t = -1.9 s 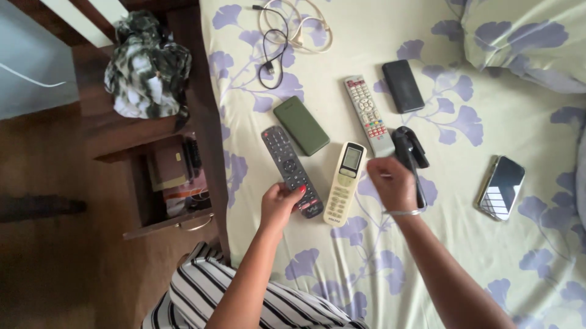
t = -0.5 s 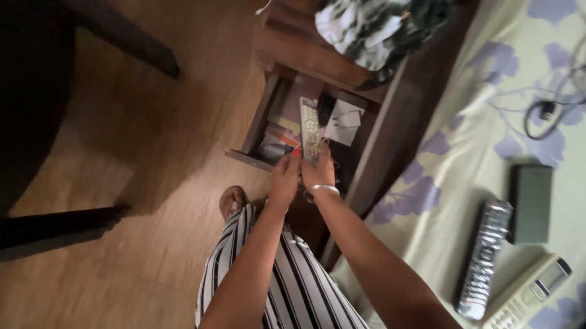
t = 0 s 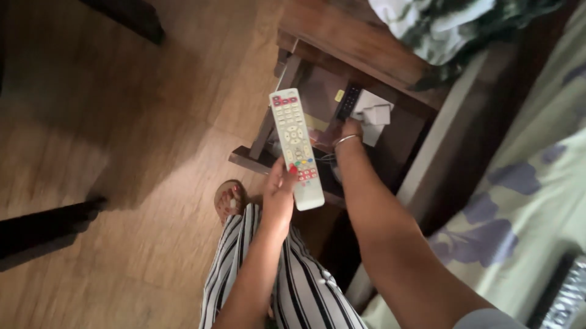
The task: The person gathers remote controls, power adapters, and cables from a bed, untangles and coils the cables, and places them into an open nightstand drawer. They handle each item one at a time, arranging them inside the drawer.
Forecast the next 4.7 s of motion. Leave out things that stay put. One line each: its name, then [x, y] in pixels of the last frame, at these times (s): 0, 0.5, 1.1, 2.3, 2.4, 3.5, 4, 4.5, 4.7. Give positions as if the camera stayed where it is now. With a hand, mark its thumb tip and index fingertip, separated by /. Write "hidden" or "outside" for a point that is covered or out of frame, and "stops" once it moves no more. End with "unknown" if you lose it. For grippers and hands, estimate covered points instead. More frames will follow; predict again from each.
white remote with red buttons: [297, 149] [300, 141] [308, 151] [334, 170] [335, 169] [348, 156] [307, 150] [295, 143] [294, 142]
slim black remote: [346, 105] [354, 101] [368, 125] [378, 162] [384, 162] [381, 153] [349, 147] [355, 131] [354, 116]
left hand: [295, 174]/[294, 156] [297, 165]/[296, 148] [304, 176]/[300, 157] [328, 170]/[326, 166] [329, 166]/[327, 166] [333, 160]/[323, 166] [298, 172]/[297, 173] [292, 159]/[290, 153] [293, 160]/[288, 151]
right hand: [346, 118]/[342, 118] [354, 108]/[341, 104] [369, 142]/[365, 143] [371, 194]/[384, 185] [375, 195]/[386, 187] [370, 190]/[375, 181] [349, 170]/[348, 166] [364, 152]/[360, 155] [356, 142]/[354, 145]

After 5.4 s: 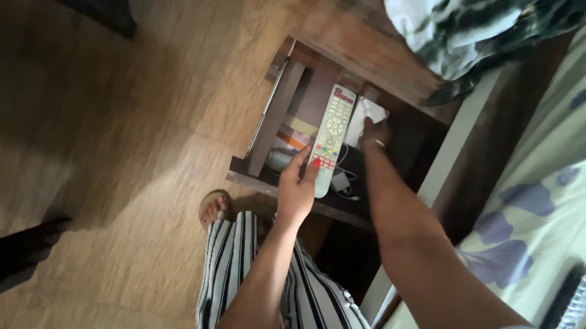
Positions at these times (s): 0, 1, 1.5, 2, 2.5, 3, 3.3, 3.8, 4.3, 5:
white remote with red buttons: [331, 139] [358, 132] [346, 122] stops
black folded selfie stick: hidden hidden hidden hidden outside outside outside [459, 318] [352, 149] [359, 109]
left hand: [316, 164]/[312, 147] [332, 177]/[327, 158] [330, 179]/[325, 161] [336, 185]/[334, 166] [391, 253]/[390, 233] outside outside [473, 322]/[455, 295] [343, 233]/[331, 212] [352, 211]/[355, 194]
right hand: [366, 120]/[374, 124] [346, 144]/[351, 139] [344, 131]/[353, 118] [352, 135]/[355, 131] [391, 239]/[390, 225] outside outside outside [336, 169]/[332, 173] [359, 121]/[370, 112]

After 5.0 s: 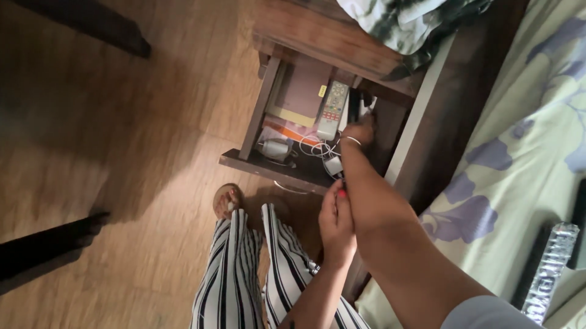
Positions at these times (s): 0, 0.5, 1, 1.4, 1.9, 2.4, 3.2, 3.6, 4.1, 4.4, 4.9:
black folded selfie stick: [357, 108] [355, 115] [355, 115] [355, 115] [380, 112] [370, 118] [378, 144] [372, 131] [374, 126] [368, 124] [356, 140]
white plug adapter: [368, 115] [368, 110] [365, 125] [330, 191] [327, 184] [329, 183] [327, 185] [326, 185] [329, 184] [331, 183] [347, 182]
left hand: [343, 194]/[347, 180] [343, 193]/[343, 181] [336, 193]/[338, 184] [318, 185]/[319, 177] [316, 182]/[319, 175] [320, 182]/[319, 174] [320, 187]/[317, 176] [319, 185]/[319, 175] [321, 186]/[320, 175] [323, 186]/[322, 175] [321, 189]/[330, 176]
right hand: [359, 119]/[368, 110] [353, 122]/[379, 108] [357, 127]/[388, 115] [340, 170]/[338, 167] [366, 126]/[368, 113] [358, 139]/[370, 133] [380, 135]/[398, 137] [363, 119]/[388, 122] [356, 154]/[360, 134] [361, 140]/[364, 128] [338, 178]/[344, 170]

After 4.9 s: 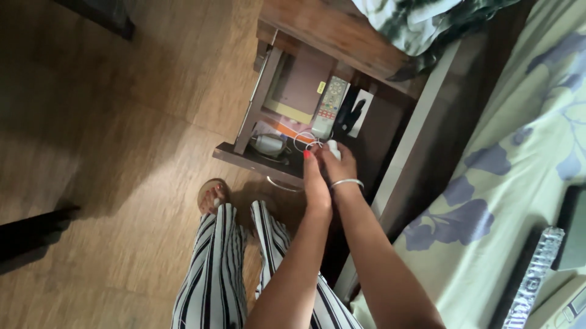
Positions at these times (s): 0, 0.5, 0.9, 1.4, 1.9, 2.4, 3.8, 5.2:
white plug adapter: [333, 150] [365, 107] [360, 101] [359, 95] [352, 86] stops
black power bank: hidden hidden hidden hidden hidden outside outside [470, 82]
white charger with cable: [331, 154] [331, 154] [331, 154] [331, 154] [331, 154] [331, 154] [331, 154] [345, 172]
left hand: [309, 155]/[317, 145] [309, 150]/[318, 143] [311, 152]/[316, 146] [311, 153]/[317, 147] [314, 158]/[319, 151] [331, 177]/[326, 156] [433, 309]/[462, 282] [341, 163]/[347, 158]
right hand: [325, 147]/[330, 141] [367, 102]/[367, 104] [359, 108]/[373, 115] [351, 102]/[370, 94] [337, 104]/[344, 96] [326, 163]/[319, 146] outside [500, 124]/[486, 117]

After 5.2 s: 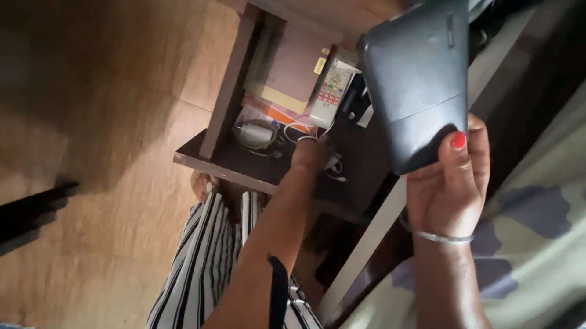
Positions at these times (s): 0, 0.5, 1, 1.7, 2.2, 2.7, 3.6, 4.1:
black power bank: [417, 87] [392, 75] [296, 162] [283, 169] stops
white charger with cable: [331, 162] [324, 168] [195, 225] [189, 256] [208, 268] [241, 234] outside outside
left hand: [326, 153]/[333, 146] [313, 170]/[318, 155] [202, 211]/[199, 195] [214, 224]/[209, 205] [225, 230]/[226, 209] [240, 209]/[245, 185] [354, 239]/[354, 211] outside
right hand: [462, 140]/[451, 124] [432, 126]/[427, 112] [318, 146]/[320, 131] [289, 131]/[298, 107] [263, 123]/[264, 111] [259, 133]/[258, 125] outside outside

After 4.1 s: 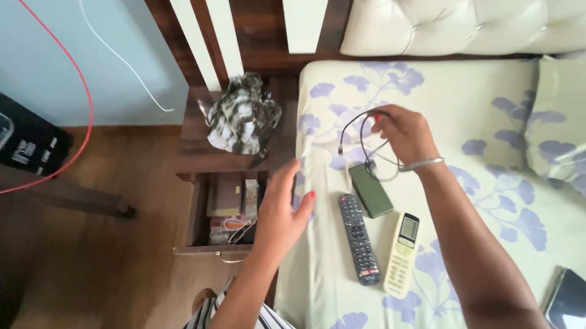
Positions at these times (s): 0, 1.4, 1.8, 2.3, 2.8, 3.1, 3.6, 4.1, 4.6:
bunch of white and black cables: [377, 142] [336, 226] [326, 220] [325, 195] [322, 222] [322, 209] [354, 216] [367, 220] [359, 208]
left hand: [311, 193]/[297, 164] [302, 195]/[301, 209] [292, 195]/[300, 200] [308, 198]/[315, 202] [328, 189]/[333, 201] [333, 192]/[339, 202] [353, 210]/[336, 221] [371, 260]/[368, 223] [350, 219]/[343, 212]
right hand: [383, 119]/[374, 111] [340, 230]/[336, 223] [327, 267]/[327, 246] [340, 203]/[344, 204] [341, 217]/[343, 212] [329, 252]/[354, 200] [392, 185]/[379, 194] [419, 182]/[391, 182] [374, 189]/[367, 171]

